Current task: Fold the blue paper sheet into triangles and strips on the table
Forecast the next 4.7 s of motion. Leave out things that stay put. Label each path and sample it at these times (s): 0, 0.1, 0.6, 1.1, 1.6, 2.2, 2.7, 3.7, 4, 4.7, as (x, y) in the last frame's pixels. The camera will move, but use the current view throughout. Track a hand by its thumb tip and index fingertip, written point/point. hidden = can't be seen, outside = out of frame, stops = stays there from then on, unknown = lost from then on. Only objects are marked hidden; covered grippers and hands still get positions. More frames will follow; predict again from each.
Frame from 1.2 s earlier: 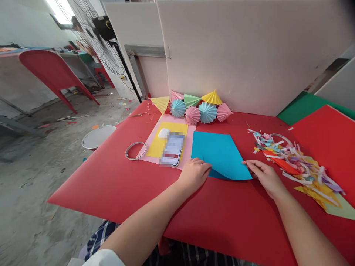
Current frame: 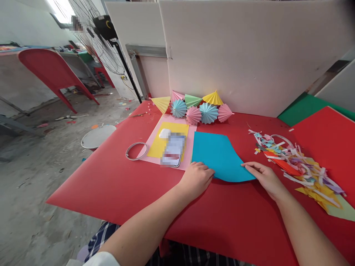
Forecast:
left hand: (213, 174)/(214, 175) (213, 174)/(214, 175) (212, 173)/(213, 174) (213, 174)/(214, 174) (209, 160)/(211, 163) (213, 168)/(216, 167) (175, 150)/(185, 147) (160, 152)/(172, 144) (160, 152)/(172, 146) (203, 173)/(204, 149)
right hand: (246, 166)/(241, 165) (246, 166)/(241, 165) (246, 166)/(241, 165) (249, 163)/(244, 164) (249, 172)/(247, 174) (247, 164)/(249, 152) (246, 165)/(245, 165) (245, 166)/(245, 167) (245, 166)/(245, 166) (243, 171)/(238, 168)

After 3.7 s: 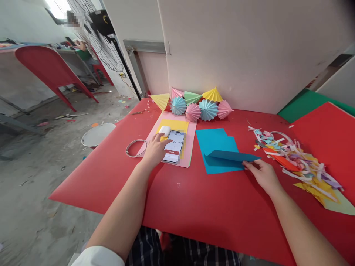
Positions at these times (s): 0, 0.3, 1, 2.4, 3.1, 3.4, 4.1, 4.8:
large blue paper sheet: (226, 159) (226, 158) (222, 160) (220, 161) (219, 161) (224, 171) (222, 179) (224, 185)
left hand: (160, 149)/(172, 141) (160, 149)/(171, 143) (202, 169)/(204, 146) (202, 173)/(209, 170) (210, 178)/(212, 178) (225, 199)/(222, 200) (228, 197)/(220, 202) (226, 192)/(218, 156)
right hand: (244, 162)/(244, 163) (244, 162)/(244, 163) (242, 167)/(237, 164) (248, 162)/(241, 160) (250, 167)/(245, 166) (253, 168)/(246, 154) (241, 164)/(249, 147) (225, 153)/(245, 133)

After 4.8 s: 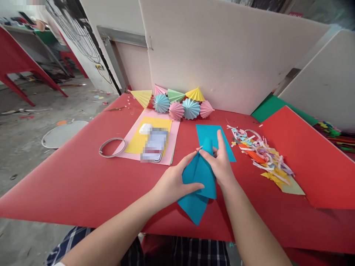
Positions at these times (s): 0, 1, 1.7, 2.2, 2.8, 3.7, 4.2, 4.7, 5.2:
large blue paper sheet: (201, 180) (204, 178) (193, 182) (178, 197) (192, 185) (186, 197) (183, 193) stops
left hand: (202, 185)/(196, 152) (209, 196)/(201, 161) (191, 165)/(188, 170) (190, 174)/(186, 177) (185, 203)/(192, 193) (172, 200)/(177, 207) (203, 224)/(205, 190) (203, 223)/(204, 190) (201, 214)/(203, 191)
right hand: (202, 148)/(221, 131) (216, 143)/(215, 133) (222, 143)/(215, 138) (209, 184)/(205, 185) (222, 192)/(217, 193) (204, 174)/(207, 180) stops

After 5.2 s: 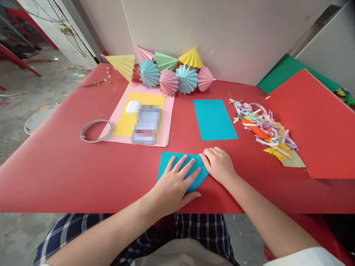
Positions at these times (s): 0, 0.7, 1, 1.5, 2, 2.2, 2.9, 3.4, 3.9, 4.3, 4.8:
right hand: (202, 153)/(206, 159) (202, 153)/(206, 160) (202, 153)/(206, 160) (202, 154)/(206, 160) (205, 174)/(203, 161) (206, 183)/(205, 164) (205, 184)/(204, 161) unknown

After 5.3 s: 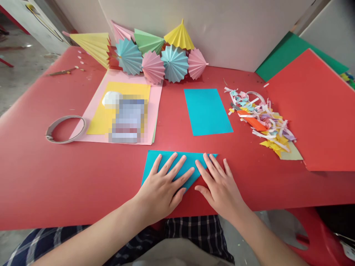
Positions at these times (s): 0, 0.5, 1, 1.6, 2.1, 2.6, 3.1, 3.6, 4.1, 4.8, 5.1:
right hand: (197, 185)/(197, 161) (199, 187)/(200, 162) (203, 152)/(203, 151) (204, 153)/(206, 153) (204, 153)/(208, 152) (204, 154)/(207, 156) (204, 153)/(207, 156) stops

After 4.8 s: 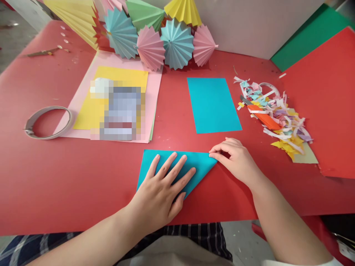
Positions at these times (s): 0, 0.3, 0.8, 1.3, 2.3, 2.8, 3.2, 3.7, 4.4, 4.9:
right hand: (211, 153)/(212, 155) (211, 154)/(213, 156) (212, 155)/(215, 153) (203, 193)/(199, 171) (212, 184)/(208, 165) (203, 189)/(198, 167) (202, 195)/(196, 176) (225, 168)/(220, 151) (210, 184)/(207, 162) (221, 174)/(221, 153)

